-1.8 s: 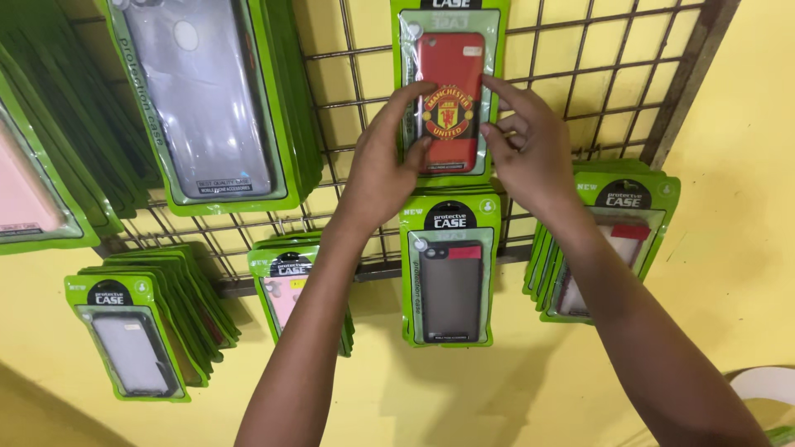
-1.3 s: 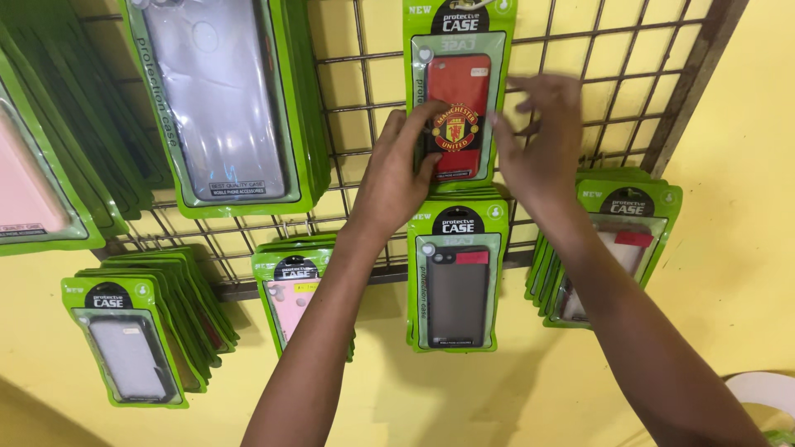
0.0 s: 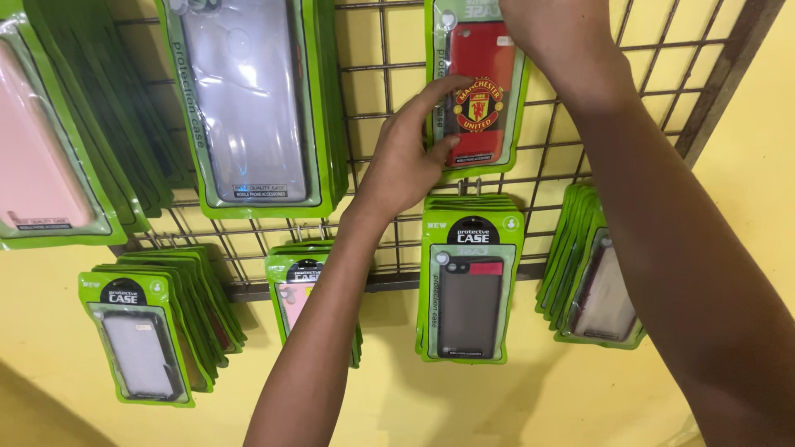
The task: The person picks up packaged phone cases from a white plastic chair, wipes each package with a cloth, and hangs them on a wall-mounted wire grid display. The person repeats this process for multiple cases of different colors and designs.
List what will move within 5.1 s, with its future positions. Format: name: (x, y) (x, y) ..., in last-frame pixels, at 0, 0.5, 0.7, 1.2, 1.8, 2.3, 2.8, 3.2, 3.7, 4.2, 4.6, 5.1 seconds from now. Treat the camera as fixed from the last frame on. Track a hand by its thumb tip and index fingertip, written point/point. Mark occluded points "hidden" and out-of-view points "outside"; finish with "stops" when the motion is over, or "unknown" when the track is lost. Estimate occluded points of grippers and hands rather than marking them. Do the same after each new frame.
packaged red Manchester United phone case: (478, 75) (467, 75) (453, 72) (438, 78) (418, 78) hidden hidden hidden hidden hidden hidden hidden
left hand: (455, 141)/(467, 78) (443, 142)/(448, 81) (430, 139)/(430, 75) (429, 160)/(419, 98) (423, 197)/(381, 142) outside/(694, 446) outside outside outside outside outside/(702, 417) outside/(702, 427)

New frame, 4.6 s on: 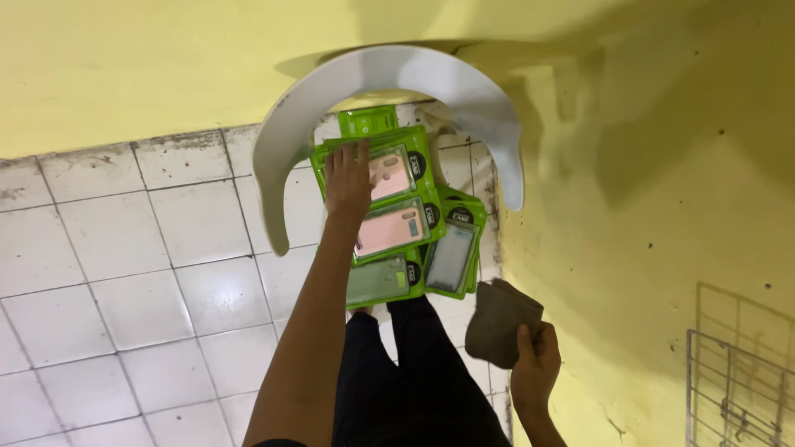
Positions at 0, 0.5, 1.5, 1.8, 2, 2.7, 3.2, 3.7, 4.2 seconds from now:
packaged pink ribbed phone case: (379, 175) (382, 179) (380, 202) (384, 322) (347, 397) outside outside outside outside
gray-brown wiping cloth: (502, 323) (501, 323) (441, 273) (396, 365) outside outside outside outside outside
left hand: (372, 186)/(363, 140) (366, 185)/(359, 152) (374, 222)/(364, 185) (364, 368)/(353, 308) (305, 438)/(346, 387) outside outside outside outside/(221, 438)
right hand: (524, 327)/(522, 330) (523, 331)/(521, 333) (473, 271)/(464, 264) (390, 389)/(409, 352) outside outside/(348, 446) outside outside outside

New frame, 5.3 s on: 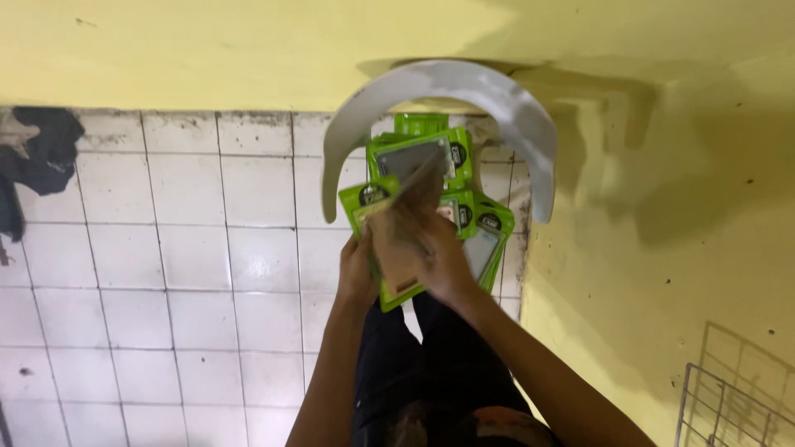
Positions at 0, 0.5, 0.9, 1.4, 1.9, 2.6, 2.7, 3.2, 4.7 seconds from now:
packaged pink ribbed phone case: (388, 245) (355, 222) (366, 256) (364, 283) (274, 343) outside outside hidden hidden
gray-brown wiping cloth: (415, 205) (406, 220) (438, 149) (418, 179) (422, 142) stops
left hand: (363, 227)/(378, 222) (327, 209)/(349, 198) (341, 239)/(363, 232) (339, 268)/(357, 259) (230, 333)/(253, 317) outside outside unknown
right hand: (407, 252)/(402, 213) (417, 252)/(411, 227) (433, 194)/(432, 162) (402, 240)/(403, 215) (271, 307)/(285, 315) outside outside unknown

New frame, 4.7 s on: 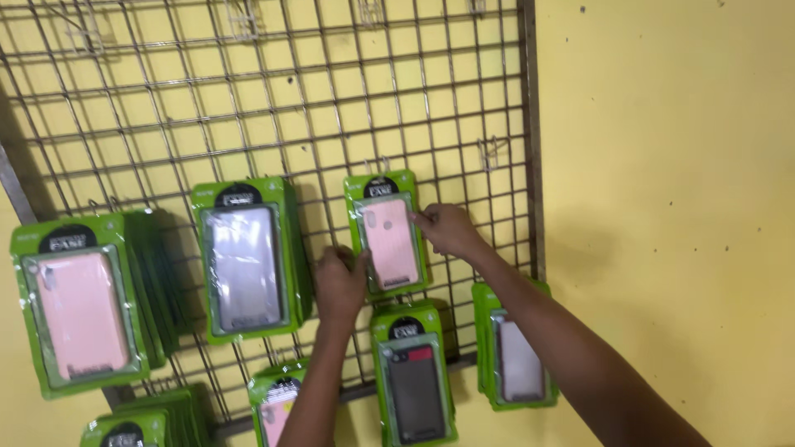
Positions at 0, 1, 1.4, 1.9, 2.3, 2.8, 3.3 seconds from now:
left hand: (367, 251)/(349, 255) outside outside outside outside outside outside
right hand: (411, 215)/(423, 230) outside outside outside outside outside outside

